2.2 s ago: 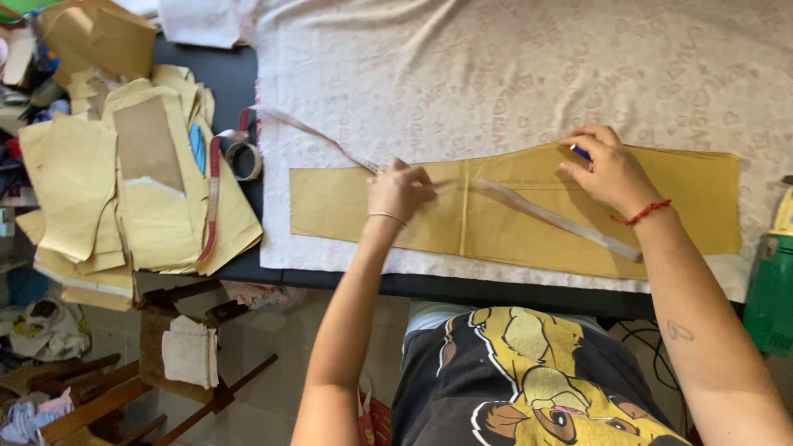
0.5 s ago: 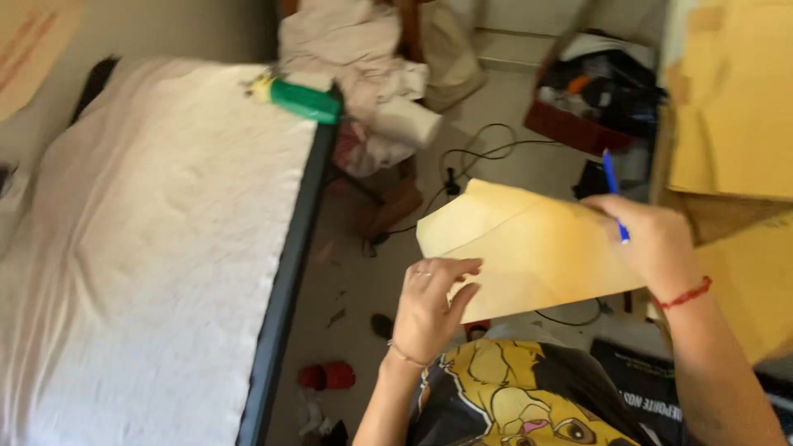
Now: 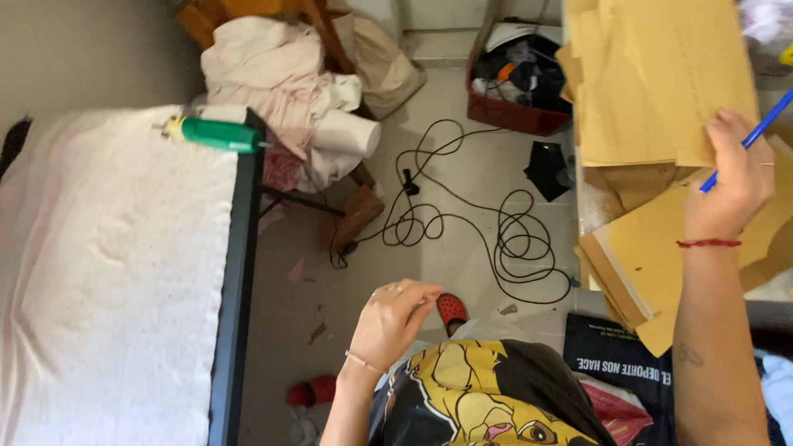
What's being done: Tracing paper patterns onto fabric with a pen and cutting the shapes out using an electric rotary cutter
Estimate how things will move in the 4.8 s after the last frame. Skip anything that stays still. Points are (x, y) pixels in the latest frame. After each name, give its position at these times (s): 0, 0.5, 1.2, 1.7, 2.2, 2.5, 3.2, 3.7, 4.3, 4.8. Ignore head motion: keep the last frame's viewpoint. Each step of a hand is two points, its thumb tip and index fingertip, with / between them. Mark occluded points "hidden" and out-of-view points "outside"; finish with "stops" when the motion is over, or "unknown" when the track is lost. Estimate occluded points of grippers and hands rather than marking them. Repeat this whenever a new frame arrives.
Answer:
blue pen: (750, 139) (440, 270) (136, 400) outside outside outside outside outside (6, 330) outside
long paper pattern with taped brown end: outside outside outside outside outside outside outside outside outside (52, 309)
left hand: (427, 304)/(437, 294) (348, 354)/(346, 338) outside outside outside outside outside outside outside outside

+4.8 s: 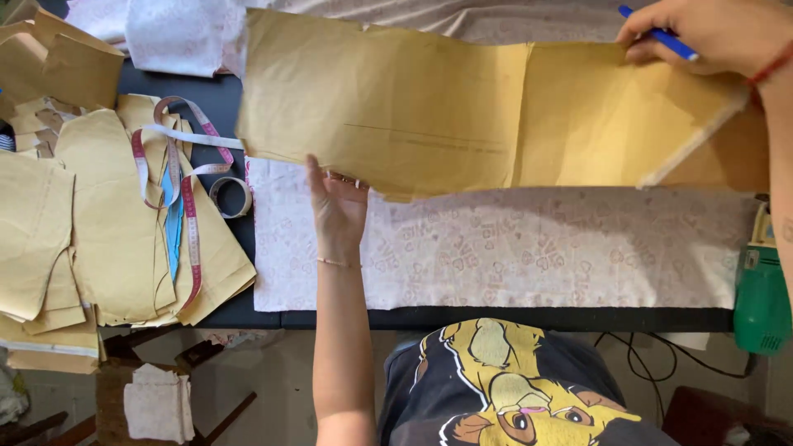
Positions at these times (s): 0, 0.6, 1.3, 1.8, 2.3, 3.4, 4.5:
blue pen: (659, 35) (587, 52) (592, 55) (595, 57) (588, 56) (594, 58) (739, 102)
long paper pattern with taped brown end: (508, 114) (506, 116) (512, 116) (516, 122) (511, 126) (492, 140) (465, 147)
left hand: (312, 164)/(319, 161) (316, 149)/(302, 155) (296, 169)/(290, 169) (290, 162)/(285, 168) (291, 160)/(286, 166) (443, 106)/(454, 103) (518, 113)/(521, 89)
right hand: (628, 57)/(621, 56) (566, 61)/(573, 54) unknown

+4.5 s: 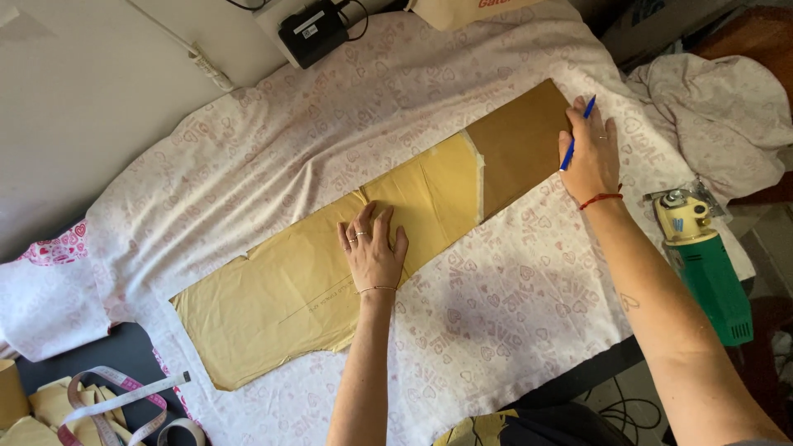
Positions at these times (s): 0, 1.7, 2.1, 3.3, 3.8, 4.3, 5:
pink and white measuring tape: (99, 409) (99, 409) (116, 442) (116, 441) (122, 434) (130, 432) (130, 432)
blue pen: (577, 133) (505, 176) hidden (190, 398) (190, 396) (205, 303) (232, 254)
left hand: (399, 230)/(388, 212) (268, 356)/(219, 365) (183, 392)/(151, 386) (200, 384)/(149, 390) (193, 387)/(160, 388) (207, 334)/(187, 330) (249, 318)/(199, 295)
right hand: (563, 135)/(566, 111) (484, 165)/(500, 170) unknown

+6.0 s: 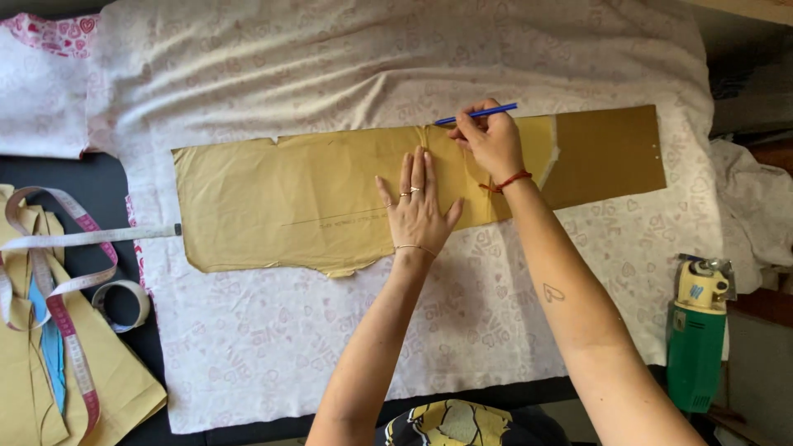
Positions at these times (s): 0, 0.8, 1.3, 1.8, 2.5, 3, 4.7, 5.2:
blue pen: (476, 114) (719, 123) (711, 193) (615, 215) (372, 262) (473, 218) (548, 187) (208, 271)
left hand: (458, 200)/(430, 155) (493, 201)/(502, 155) (628, 189)/(642, 162) (447, 198)/(449, 196) (342, 266)/(349, 256) (349, 267)/(352, 251) (311, 253)/(307, 247) (202, 259)/(204, 259)
right hand: (460, 116)/(463, 114) (702, 113)/(706, 113) (703, 182)/(704, 176) (594, 210)/(601, 205) (364, 276)/(359, 267) (462, 232)/(458, 220) (529, 194)/(530, 188) (198, 270)/(199, 274)

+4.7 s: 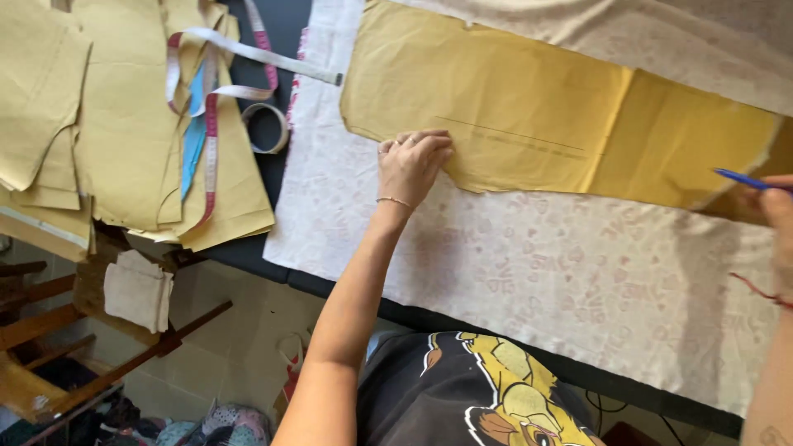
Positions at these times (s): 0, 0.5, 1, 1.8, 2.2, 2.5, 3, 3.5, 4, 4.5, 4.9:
pink and white measuring tape: (213, 81) (213, 81) (213, 81) (213, 79) (208, 78) (206, 79) (204, 77) (201, 76) (197, 78) (200, 67) (200, 67)
blue pen: (750, 181) (358, 121) (461, 173) (362, 78) (322, 52) (342, 40) (329, 33) (327, 34) (348, 45) (350, 78) (328, 71)
long paper pattern with taped brown end: (613, 133) (613, 133) (613, 133) (613, 133) (613, 133) (613, 133) (613, 133) (613, 133) (613, 133) (567, 116) (522, 103)
left hand: (447, 150)/(448, 142) (342, 113)/(345, 113) (335, 107)/(343, 108) (336, 110)/(316, 72) (332, 102)/(315, 70) (330, 101)/(314, 70) (330, 101)/(313, 69) (327, 99)/(311, 67) (293, 88)/(262, 53) (325, 95)/(312, 92) (319, 110)/(314, 87)
right hand: (720, 180)/(720, 176) (349, 116)/(346, 121) (453, 166)/(449, 170) (347, 75)/(351, 68) (306, 51)/(310, 31) (314, 39)/(322, 33) (310, 44)/(308, 45) (308, 45)/(308, 45) (332, 33)/(330, 23) (333, 81)/(337, 47) (313, 75)/(318, 39)

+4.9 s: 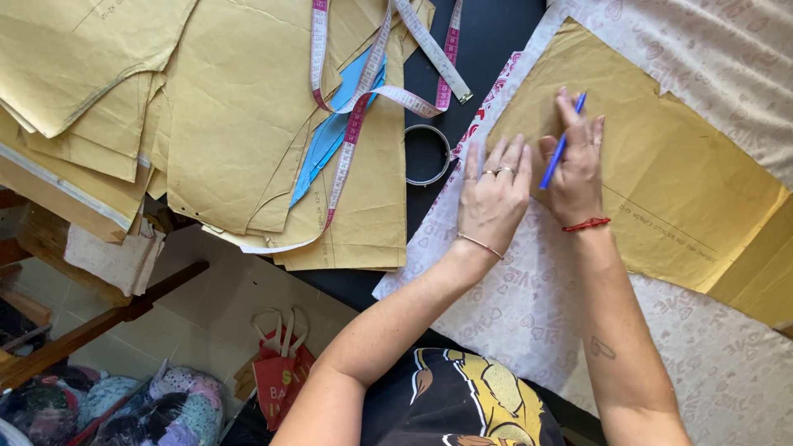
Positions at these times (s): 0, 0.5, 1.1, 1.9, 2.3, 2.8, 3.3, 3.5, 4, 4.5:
blue pen: (563, 140) (535, 118) (596, 34) outside (703, 281) (751, 438) outside outside outside outside
long paper pattern with taped brown end: (737, 229) (744, 227) (744, 227) (744, 227) (768, 247) outside outside outside outside outside
left hand: (519, 171)/(530, 147) (519, 193)/(519, 163) (514, 194)/(521, 151) (515, 194)/(523, 153) (592, 297)/(597, 284) (731, 339)/(724, 307) outside outside outside outside
right hand: (544, 139)/(560, 95) (496, 137)/(489, 130) (551, 57)/(546, 59) (597, 4)/(594, 11) (675, 278)/(666, 305) (740, 432)/(751, 441) outside outside outside outside

